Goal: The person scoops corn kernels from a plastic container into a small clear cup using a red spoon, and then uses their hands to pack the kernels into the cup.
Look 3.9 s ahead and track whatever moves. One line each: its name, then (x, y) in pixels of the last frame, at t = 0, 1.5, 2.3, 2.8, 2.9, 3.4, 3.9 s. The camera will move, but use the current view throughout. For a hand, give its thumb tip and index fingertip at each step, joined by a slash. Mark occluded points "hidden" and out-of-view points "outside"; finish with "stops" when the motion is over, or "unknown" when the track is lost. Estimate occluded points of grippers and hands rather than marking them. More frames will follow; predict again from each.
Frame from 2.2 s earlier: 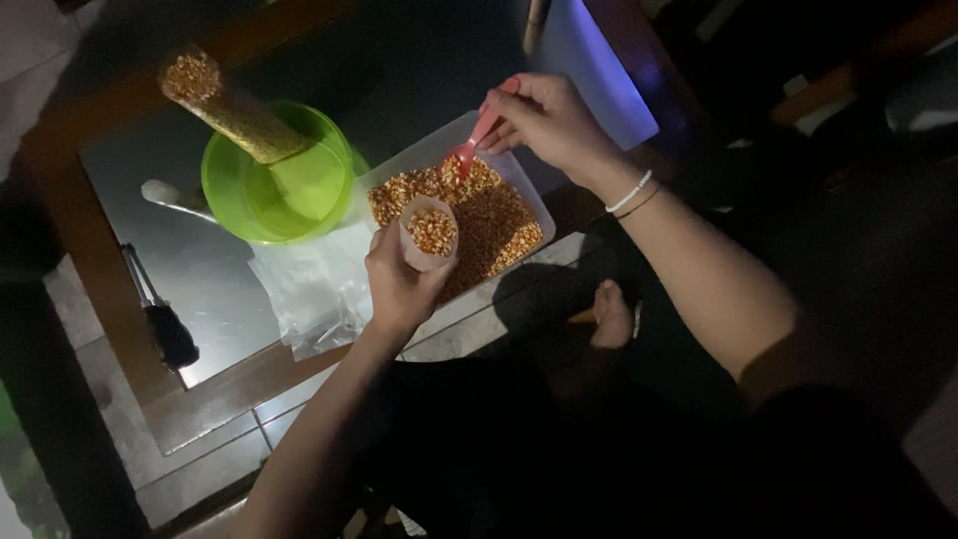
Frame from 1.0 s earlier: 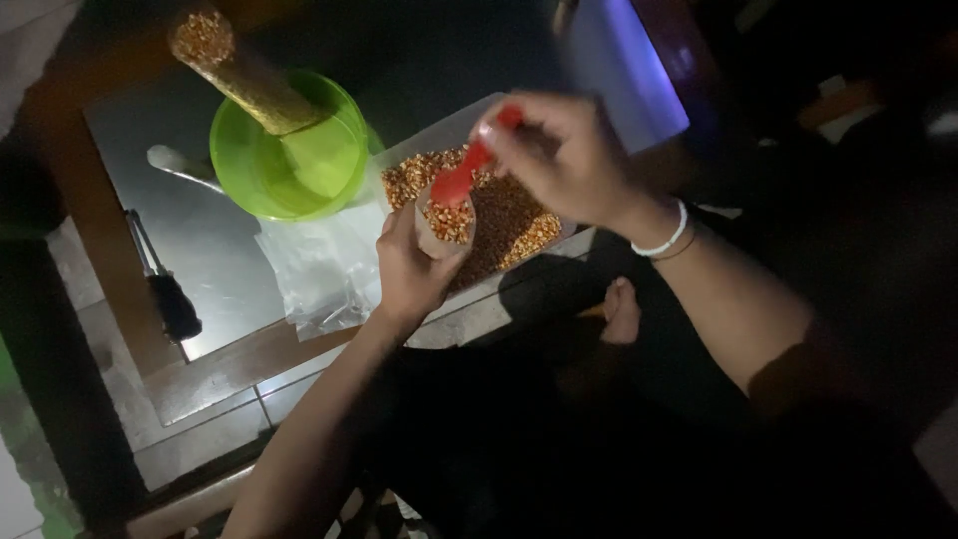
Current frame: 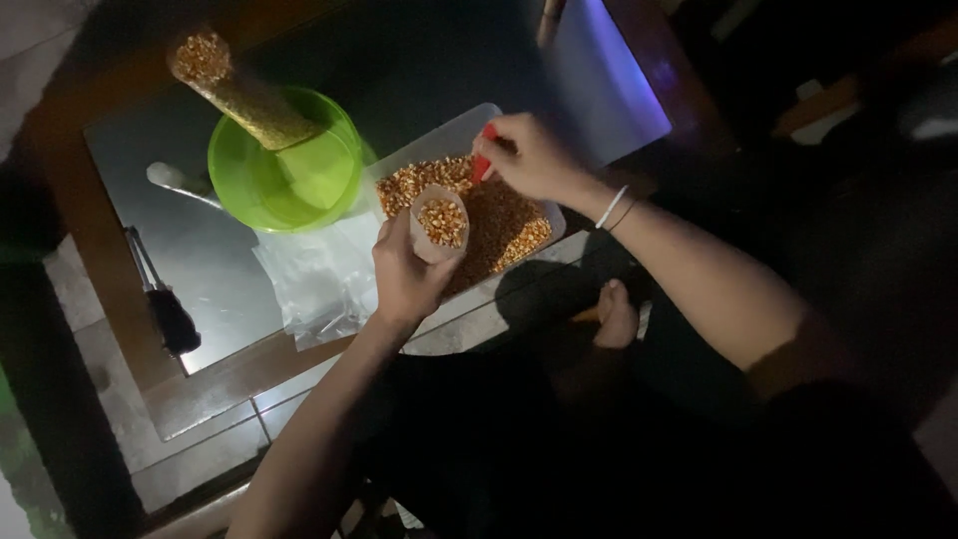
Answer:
red plastic spoon: (482, 159) (483, 123) (466, 159) (498, 129) (503, 120) (483, 149) (464, 175)
left hand: (471, 246)/(430, 227) (464, 244)/(432, 223) (476, 245)/(437, 222) (463, 253)/(433, 208) (461, 254)/(433, 207) (463, 258)/(435, 190) (460, 259)/(430, 196)
right hand: (478, 144)/(478, 158) (490, 101)/(482, 119) (455, 146)/(463, 162) (510, 94)/(498, 111) (514, 87)/(502, 107) (495, 115)/(483, 129) (470, 158)/(459, 158)

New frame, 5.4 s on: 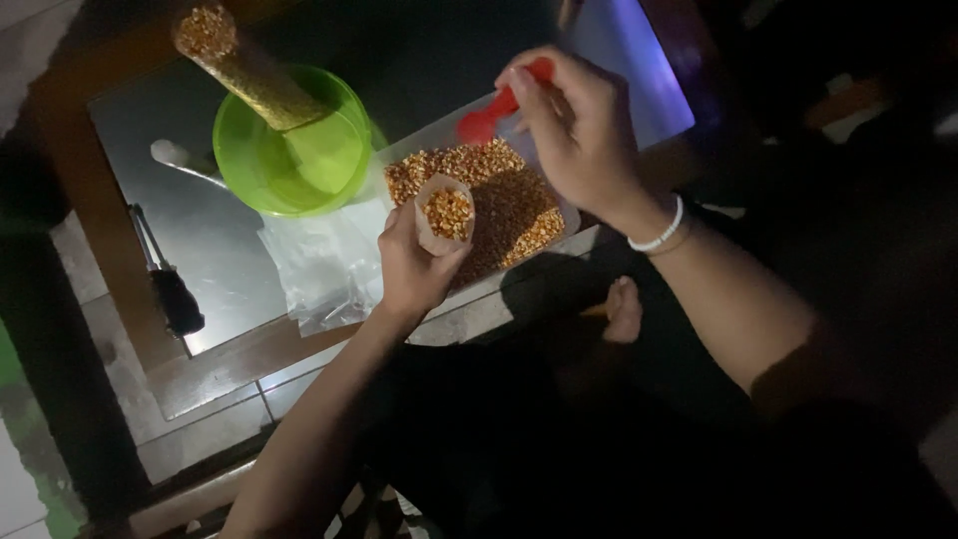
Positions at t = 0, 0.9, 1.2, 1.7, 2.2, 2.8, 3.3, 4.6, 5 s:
red plastic spoon: (503, 103) (491, 148) (510, 116) (510, 105) (475, 158) (487, 143) (494, 135) (504, 100) (498, 117)
left hand: (463, 248)/(438, 200) (474, 236)/(439, 208) (463, 245)/(438, 200) (462, 245)/(438, 197) (467, 247)/(440, 180) (465, 245)/(437, 194) (465, 245)/(437, 189) (460, 251)/(434, 202) (465, 247)/(437, 188)
right hand: (511, 85)/(498, 83) (487, 125)/(487, 151) (522, 78)/(509, 97) (530, 65)/(513, 80) (483, 136)/(471, 144) (482, 140)/(476, 135) (501, 111)/(494, 118) (510, 77)/(502, 82) (474, 140)/(475, 141)

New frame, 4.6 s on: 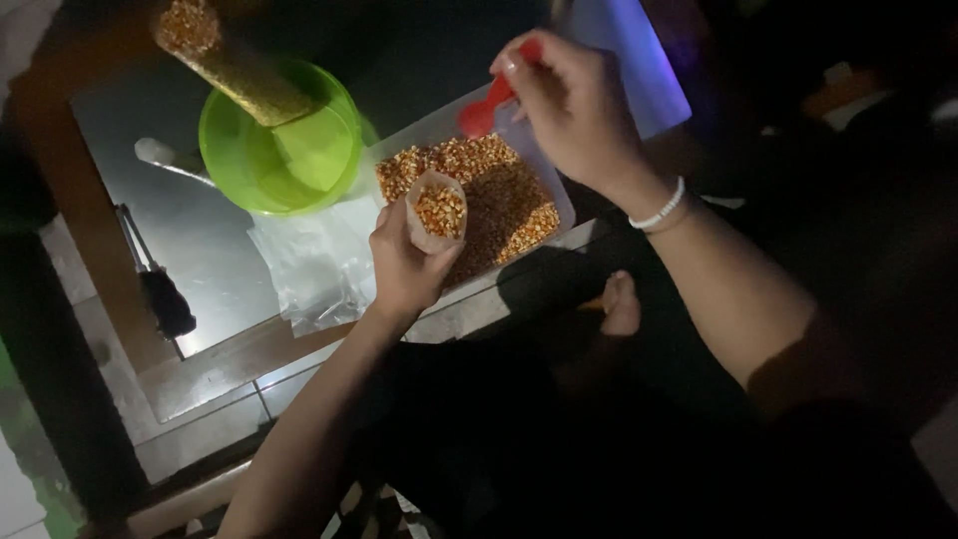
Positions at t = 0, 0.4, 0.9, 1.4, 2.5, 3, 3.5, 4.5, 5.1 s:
red plastic spoon: (497, 93) (492, 110) (487, 125) (513, 89) (460, 153) (470, 144) (476, 138) (502, 91) (480, 121)
left hand: (455, 247)/(428, 198) (461, 243)/(431, 183) (459, 244)/(430, 190) (459, 244)/(431, 196) (464, 237)/(428, 190) (461, 233)/(428, 201) (468, 231)/(432, 208) (458, 245)/(432, 197) (463, 244)/(427, 183)
right hand: (503, 69)/(494, 74) (469, 134)/(469, 135) (492, 97)/(487, 114) (530, 51)/(514, 69) (475, 119)/(460, 125) (476, 149)/(463, 136) (465, 116)/(470, 141) (515, 57)/(498, 76) (492, 86)/(480, 101)

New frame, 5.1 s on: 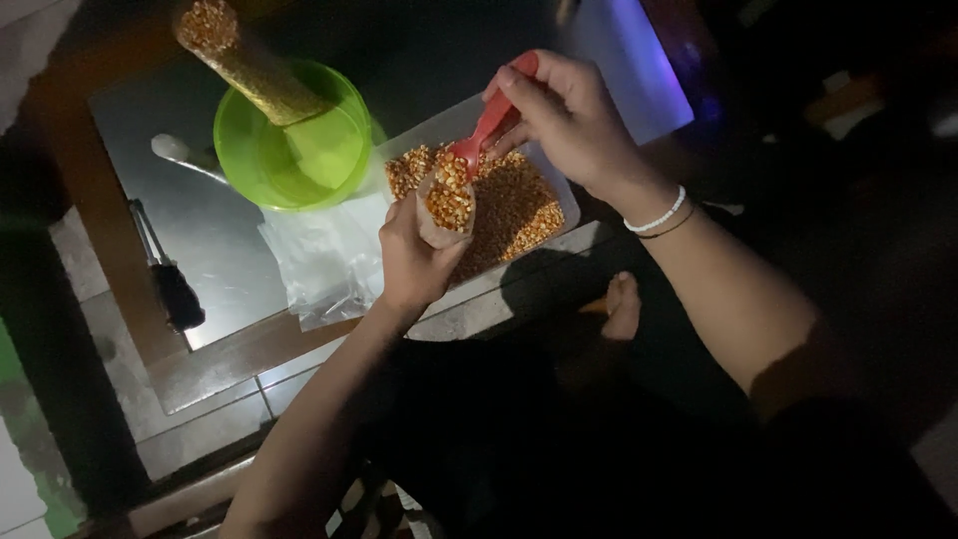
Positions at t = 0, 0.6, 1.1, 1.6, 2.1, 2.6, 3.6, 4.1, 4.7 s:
red plastic spoon: (489, 118) (477, 143) (472, 157) (481, 169) (490, 181) (461, 213) (489, 192) (492, 189) (469, 192)
small clear cup-like plastic bag of corn kernels: (446, 208) (447, 214) (446, 214) (437, 205) (445, 197) (435, 225) (460, 215) stops
left hand: (468, 241)/(434, 180) (465, 243)/(438, 183) (468, 242)/(439, 184) (469, 235)/(430, 192) (496, 232)/(444, 177) (457, 221)/(439, 184) (433, 208)/(427, 216) (426, 214)/(431, 197) (435, 219)/(430, 198)
right hand: (502, 84)/(490, 99) (487, 116)/(474, 124) (479, 134)/(466, 140) (456, 182)/(486, 186) (465, 176)/(482, 197) (485, 198)/(457, 204) (479, 201)/(493, 190) (478, 200)/(482, 192) (451, 186)/(467, 180)

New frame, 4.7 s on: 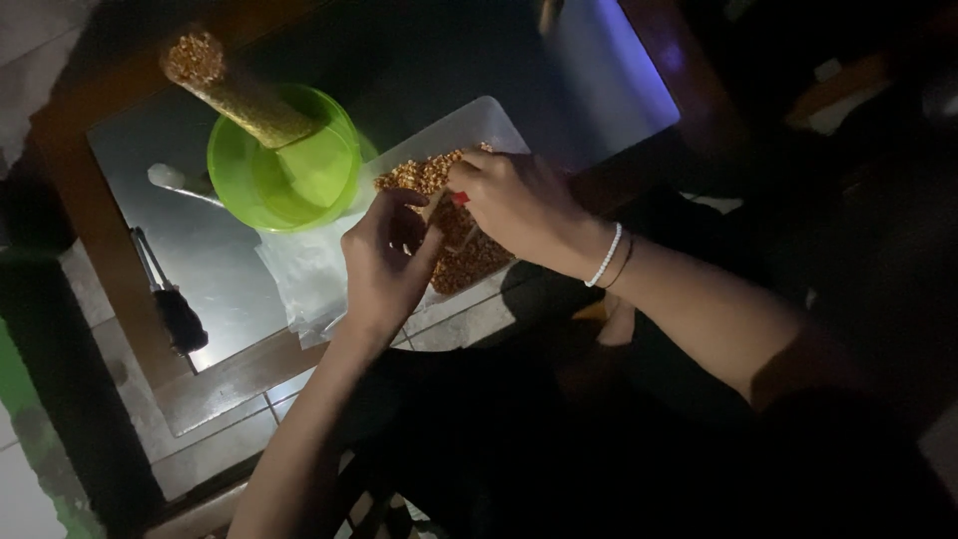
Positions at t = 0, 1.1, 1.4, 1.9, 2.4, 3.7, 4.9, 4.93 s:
left hand: (428, 228)/(423, 207) (469, 255)/(464, 236) (468, 258)/(464, 243) (471, 256)/(442, 226) (468, 267)/(451, 235) (448, 251)/(445, 228) (477, 259)/(462, 235) (477, 258)/(462, 236)
right hand: (444, 193)/(460, 185) (456, 176)/(473, 191) (464, 177)/(463, 186) (456, 174)/(457, 177) (477, 183)/(460, 173) (463, 173)/(474, 182) (460, 194)/(453, 179) (461, 194)/(455, 180)

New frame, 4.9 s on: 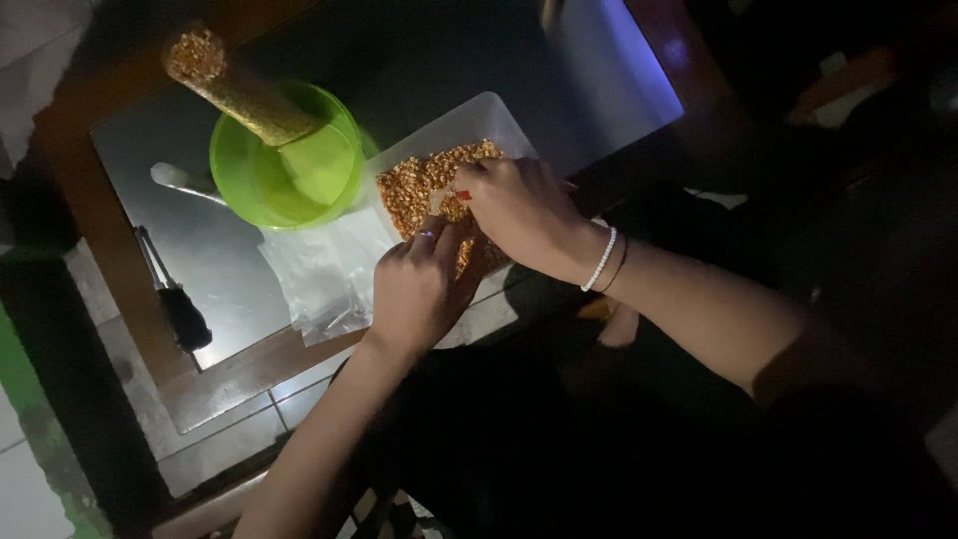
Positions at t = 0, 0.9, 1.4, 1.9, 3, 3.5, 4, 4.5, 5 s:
red plastic spoon: (464, 195) (477, 181) (470, 189) (445, 215) (461, 206) (468, 207) (472, 267) (467, 273) (471, 255)
small clear cup-like plastic bag of corn kernels: (452, 211) (464, 207) (445, 216) (425, 239) (442, 227) (442, 229) (426, 224) (428, 229) (429, 236)
left hand: (480, 257)/(465, 235) (394, 192)/(409, 195) (382, 180)/(409, 168) (374, 187)/(430, 174) (388, 180)/(453, 185) (397, 186)/(453, 195) (393, 186)/(447, 193) (391, 195)/(451, 191) (396, 198)/(450, 201)
right hand: (465, 192)/(459, 179) (479, 174)/(458, 166) (454, 188)/(451, 203) (437, 212)/(438, 229) (431, 186)/(420, 200) (431, 194)/(429, 192) (452, 249)/(434, 248) (440, 261)/(429, 252) (432, 249)/(432, 241)

